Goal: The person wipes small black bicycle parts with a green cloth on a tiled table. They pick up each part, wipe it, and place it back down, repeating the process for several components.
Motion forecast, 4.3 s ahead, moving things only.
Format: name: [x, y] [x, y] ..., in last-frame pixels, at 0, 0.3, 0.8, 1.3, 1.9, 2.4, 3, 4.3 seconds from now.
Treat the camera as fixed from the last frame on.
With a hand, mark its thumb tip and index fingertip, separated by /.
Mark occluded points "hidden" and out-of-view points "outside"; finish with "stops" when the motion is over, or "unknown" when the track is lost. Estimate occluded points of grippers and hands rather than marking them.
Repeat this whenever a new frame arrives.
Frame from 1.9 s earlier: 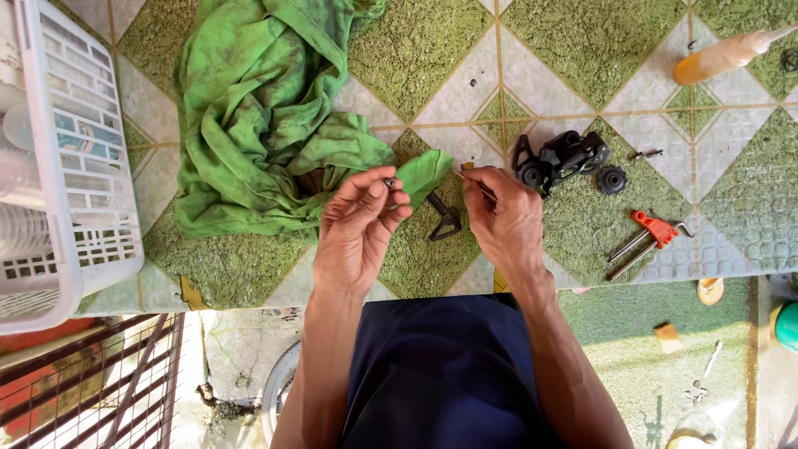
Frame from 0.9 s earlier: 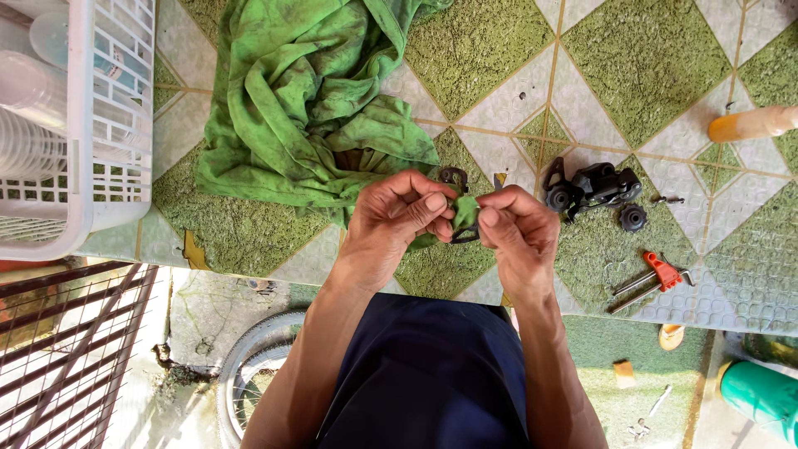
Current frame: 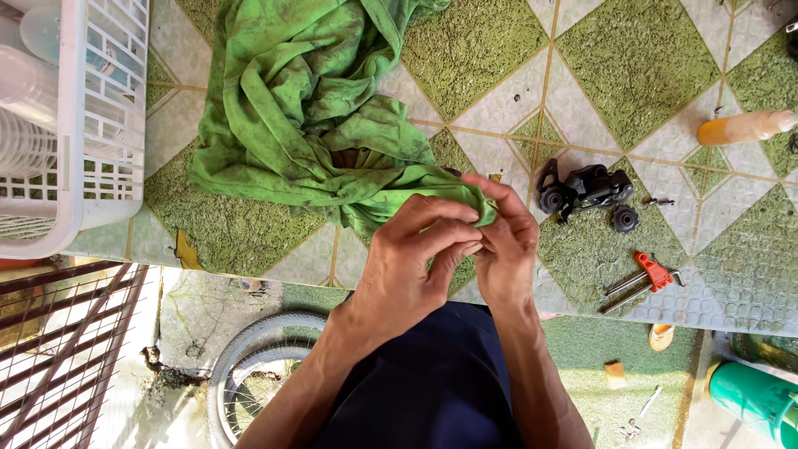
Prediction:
green cloth: [312, 106] [311, 107] [309, 108] [317, 99] [312, 91] [298, 83] [308, 83] [366, 65]
small metal bushing: [443, 203] [441, 203] [439, 210] [436, 218] hidden hidden [323, 205] [520, 178]
black pulley wheel: [552, 200] [552, 200] [552, 200] [552, 200] [552, 200] [552, 200] [552, 200] [581, 177]
left hand: [472, 243]/[474, 229] [431, 198]/[435, 202] [442, 207]/[435, 218] [426, 213]/[424, 207] [407, 242]/[390, 252] [368, 228]/[347, 243] [312, 177]/[310, 219] [466, 207]/[455, 197]
right hand: [485, 210]/[475, 184] [482, 223]/[470, 223] [466, 226]/[467, 220] [458, 235]/[448, 235] [425, 250]/[430, 246] [399, 254]/[400, 249] [396, 239]/[408, 187] [557, 206]/[559, 195]

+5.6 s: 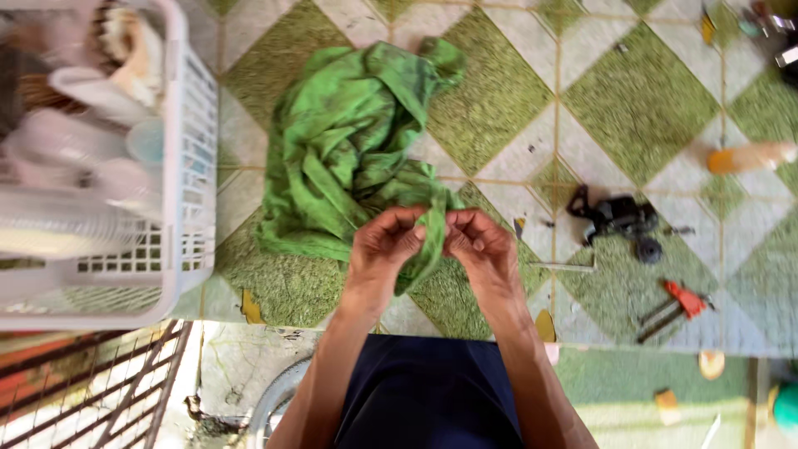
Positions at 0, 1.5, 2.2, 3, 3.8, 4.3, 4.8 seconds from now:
green cloth: [349, 156] [343, 169] [341, 203] [343, 220] [327, 196] [320, 191] [328, 188]
black pulley wheel: hidden [434, 260] [446, 299] [398, 307] hidden hidden hidden
left hand: [422, 233]/[426, 218] [417, 242]/[409, 260] [423, 294]/[434, 294] [403, 321]/[392, 276] [353, 281]/[369, 267] [344, 266]/[360, 262] [346, 264]/[364, 260]
right hand: [444, 227]/[441, 219] [431, 274]/[440, 279] [452, 306]/[461, 312] [441, 310]/[444, 306] [351, 287]/[370, 266] [355, 275]/[361, 264] [359, 269]/[363, 260]

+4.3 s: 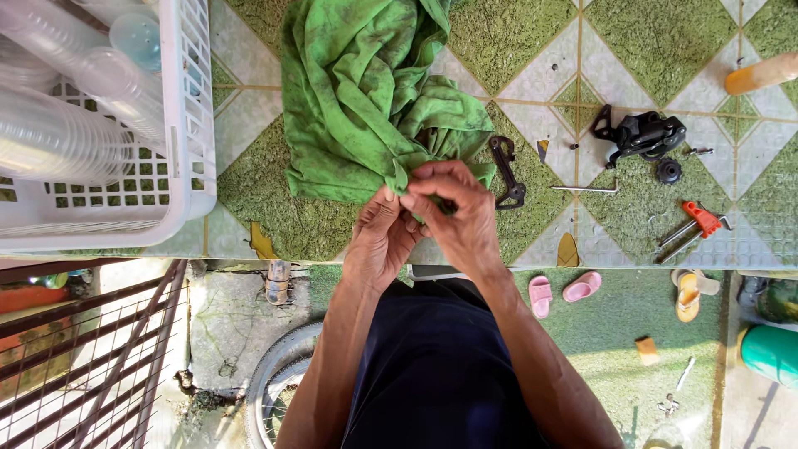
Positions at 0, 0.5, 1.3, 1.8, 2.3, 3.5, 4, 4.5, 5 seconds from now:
green cloth: [372, 100] [379, 97] [380, 98] [388, 106] [387, 104] [380, 98] [380, 98] [402, 99] [396, 106]
silver hex key: [586, 188] [586, 188] [586, 188] [586, 188] [586, 188] [586, 188] [584, 188] [487, 205] hidden
black pulley wheel: hidden hidden [407, 191] [410, 194] [413, 197] [427, 199] [448, 215] [501, 212] [547, 238]
left hand: [390, 192]/[406, 187] [392, 190]/[409, 185] [389, 191]/[409, 190] [387, 188]/[410, 183] [392, 188]/[416, 187] [408, 198]/[428, 189] [441, 210]/[444, 203] [491, 210]/[496, 197] [534, 230]/[544, 219]
right hand: [406, 197]/[411, 186] [414, 186]/[417, 178] [426, 204]/[431, 201] [416, 192]/[422, 184] [441, 207]/[443, 200] [444, 197]/[441, 188] [599, 199]/[606, 179] [525, 209]/[518, 206] [540, 189]/[518, 169]

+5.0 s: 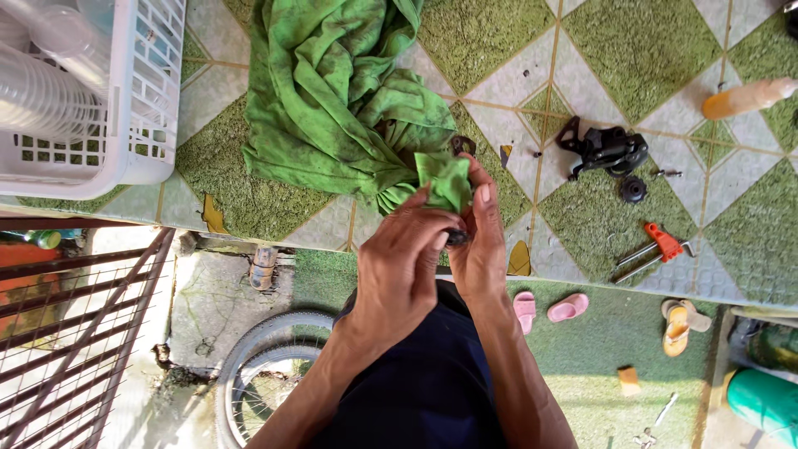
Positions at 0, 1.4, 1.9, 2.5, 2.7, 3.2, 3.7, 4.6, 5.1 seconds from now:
green cloth: [343, 100] [333, 97] [333, 96] [343, 86] [343, 86] [343, 89] [351, 83] stops
silver hex key: hidden hidden hidden hidden hidden hidden [547, 231] [645, 206] [662, 194]
black pulley wheel: [456, 236] hidden hidden [407, 227] [406, 229] [349, 175] [418, 172] [577, 197] [582, 200]
left hand: [445, 227]/[454, 217] [393, 230]/[396, 202] [414, 230]/[403, 228] [415, 255]/[416, 215] [415, 252]/[417, 214] [341, 192]/[350, 155] [424, 189]/[426, 149] [594, 207]/[610, 174] [595, 194]/[586, 190]
right hand: [481, 190]/[464, 169] [411, 225]/[430, 222] [412, 244]/[419, 234] [418, 242]/[426, 238] [418, 243]/[423, 235] [425, 195]/[443, 172] [528, 229]/[534, 236] [632, 205]/[633, 203] [637, 200]/[663, 183]

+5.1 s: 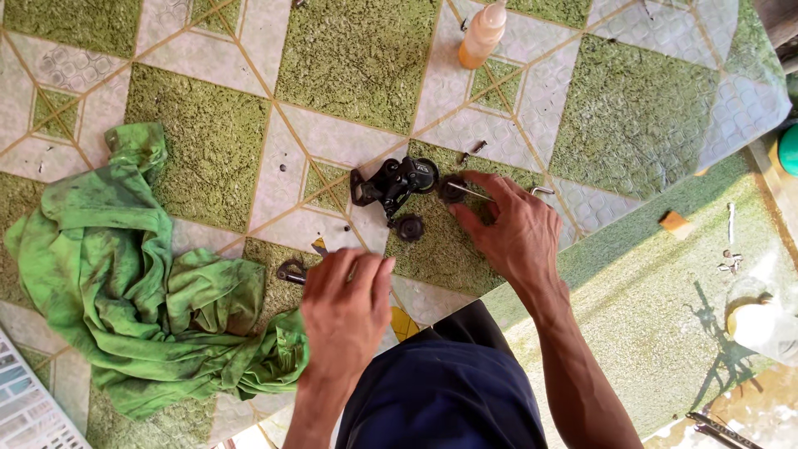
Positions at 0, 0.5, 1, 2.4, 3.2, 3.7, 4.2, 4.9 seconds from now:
green cloth: [143, 287] [136, 304] [148, 298] [171, 306] [166, 301] [173, 300] [169, 300] [166, 306]
silver hex key: [471, 192] [416, 255] [310, 375] [338, 289] stops
black pulley wheel: [451, 188] [398, 244] [279, 361] [233, 365] [225, 353] [233, 349] [238, 347] [233, 359]
left hand: [393, 261]/[382, 264] [313, 332]/[292, 345] [246, 383]/[247, 391] [213, 404]/[202, 385] [215, 380]/[210, 371] [226, 373]/[217, 362] [228, 371]/[220, 376] [203, 393]/[210, 387]
right hand: [455, 210]/[471, 172] [399, 274]/[409, 235] [279, 397]/[262, 361] [257, 390]/[262, 367] [211, 370]/[201, 362] [221, 362]/[217, 358] [235, 364]/[223, 362] [239, 378]/[219, 372]

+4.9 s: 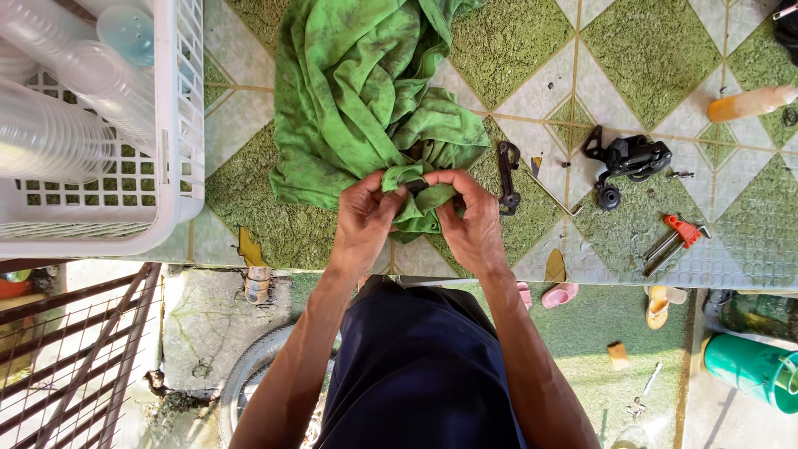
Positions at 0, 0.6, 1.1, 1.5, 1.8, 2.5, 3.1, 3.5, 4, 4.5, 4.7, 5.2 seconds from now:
green cloth: [368, 106] [365, 112] [364, 111] [365, 113] [375, 113] [372, 114] [365, 117] [376, 100] [385, 97] [382, 106] [379, 107] [365, 113]
black pulley wheel: [416, 186] hidden hidden hidden [417, 197] [412, 189] [430, 194] [444, 198] [464, 205] [429, 202] [381, 188] [390, 204]
left hand: [403, 189]/[413, 188] [413, 185]/[410, 192] [408, 196]/[414, 185] [409, 193]/[413, 188] [402, 206]/[412, 193] [389, 206]/[404, 184] [394, 205]/[407, 188] [402, 222]/[409, 161] [427, 235]/[468, 222] [424, 208]/[426, 208] [366, 190]/[373, 185] [378, 203]/[386, 209]
right hand: [437, 199]/[429, 181] [445, 213]/[430, 189] [451, 213]/[432, 187] [445, 215]/[430, 192] [445, 209]/[436, 190] [428, 205]/[431, 186] [418, 187]/[432, 185] [440, 196]/[447, 178] [473, 215]/[475, 196] [462, 198]/[481, 182] [503, 194]/[494, 195] [422, 186]/[432, 173]

